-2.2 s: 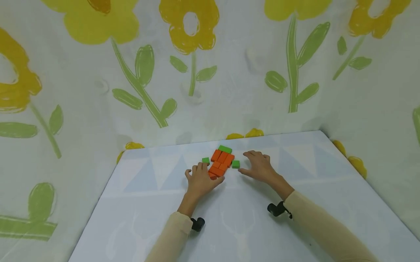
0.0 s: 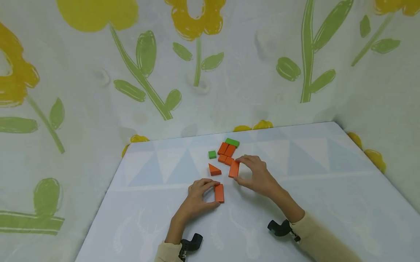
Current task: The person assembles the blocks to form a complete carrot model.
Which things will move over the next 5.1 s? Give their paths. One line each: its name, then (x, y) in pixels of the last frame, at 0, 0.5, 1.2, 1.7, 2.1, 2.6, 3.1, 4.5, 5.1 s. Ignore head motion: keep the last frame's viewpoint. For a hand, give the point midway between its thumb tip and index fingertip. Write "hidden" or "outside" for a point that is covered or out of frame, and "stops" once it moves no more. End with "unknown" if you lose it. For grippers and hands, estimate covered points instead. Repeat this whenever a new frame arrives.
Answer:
orange rectangular block: (234, 169) (229, 186) (228, 192) stops
orange rectangular block: (230, 151) (230, 151) (230, 151) (230, 151) (230, 151) (229, 150) (231, 149) (236, 190) (236, 191)
right hand: (234, 171) (228, 188) (227, 194) (228, 187) (233, 155) (230, 151) (232, 151) (237, 192) (237, 193)

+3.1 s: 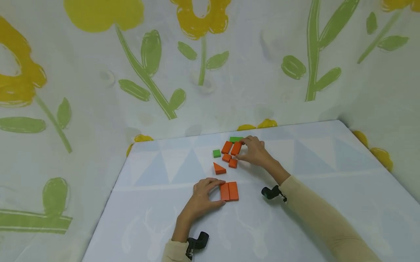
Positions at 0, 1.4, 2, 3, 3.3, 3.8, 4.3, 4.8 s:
orange rectangular block: (236, 148) (242, 189) stops
orange square block: (233, 163) (233, 163) (233, 163) (233, 163) (233, 163) (234, 163) (235, 176) (235, 195)
right hand: (237, 150) (243, 191) (243, 192) (234, 162) (231, 162) (232, 165) (235, 179) (233, 198)

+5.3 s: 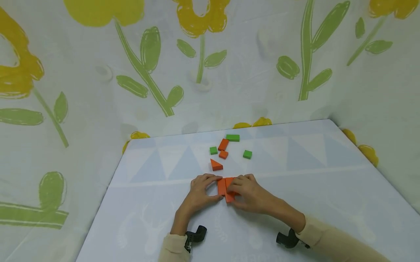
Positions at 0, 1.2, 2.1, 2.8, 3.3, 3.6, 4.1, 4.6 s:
orange square block: (224, 154) (224, 154) (223, 154) (227, 156) (237, 172) (239, 182) (239, 191) (240, 194)
right hand: (228, 200) (227, 185) (222, 155) (227, 158) (239, 175) (241, 186) (241, 193) (240, 197)

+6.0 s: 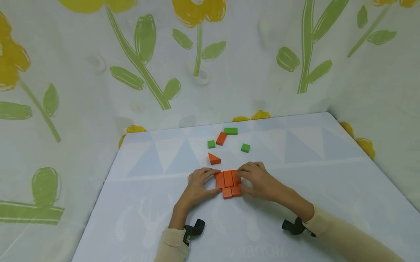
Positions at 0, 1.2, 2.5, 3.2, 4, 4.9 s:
orange rectangular block: (221, 138) (221, 139) (230, 144) (234, 171) (232, 197) (233, 201)
right hand: (237, 184) (222, 134) (233, 145) (239, 174) (237, 198) (237, 202)

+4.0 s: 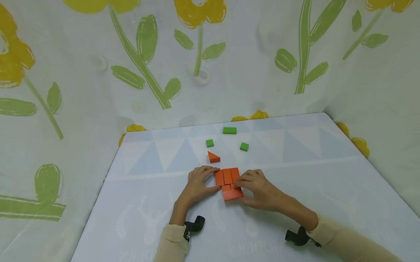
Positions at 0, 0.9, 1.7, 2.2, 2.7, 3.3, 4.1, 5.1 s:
orange triangular block: (213, 158) (213, 158) (213, 158) (213, 158) (213, 158) (214, 154) (230, 190) (235, 206)
right hand: (236, 196) (236, 200) (237, 200) (232, 176) (212, 154) (212, 157) (233, 191) (236, 209)

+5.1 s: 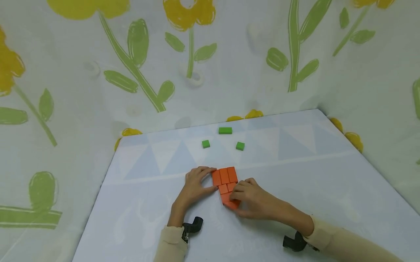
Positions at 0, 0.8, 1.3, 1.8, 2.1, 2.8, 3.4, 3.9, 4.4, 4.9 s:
green rectangular block: (225, 130) (225, 130) (225, 130) (225, 131) (225, 132) (220, 157) (218, 164) stops
right hand: (232, 208) (233, 184) (234, 137) (227, 131) (227, 133) (223, 158) (222, 165) (224, 166) (227, 159) (227, 145)

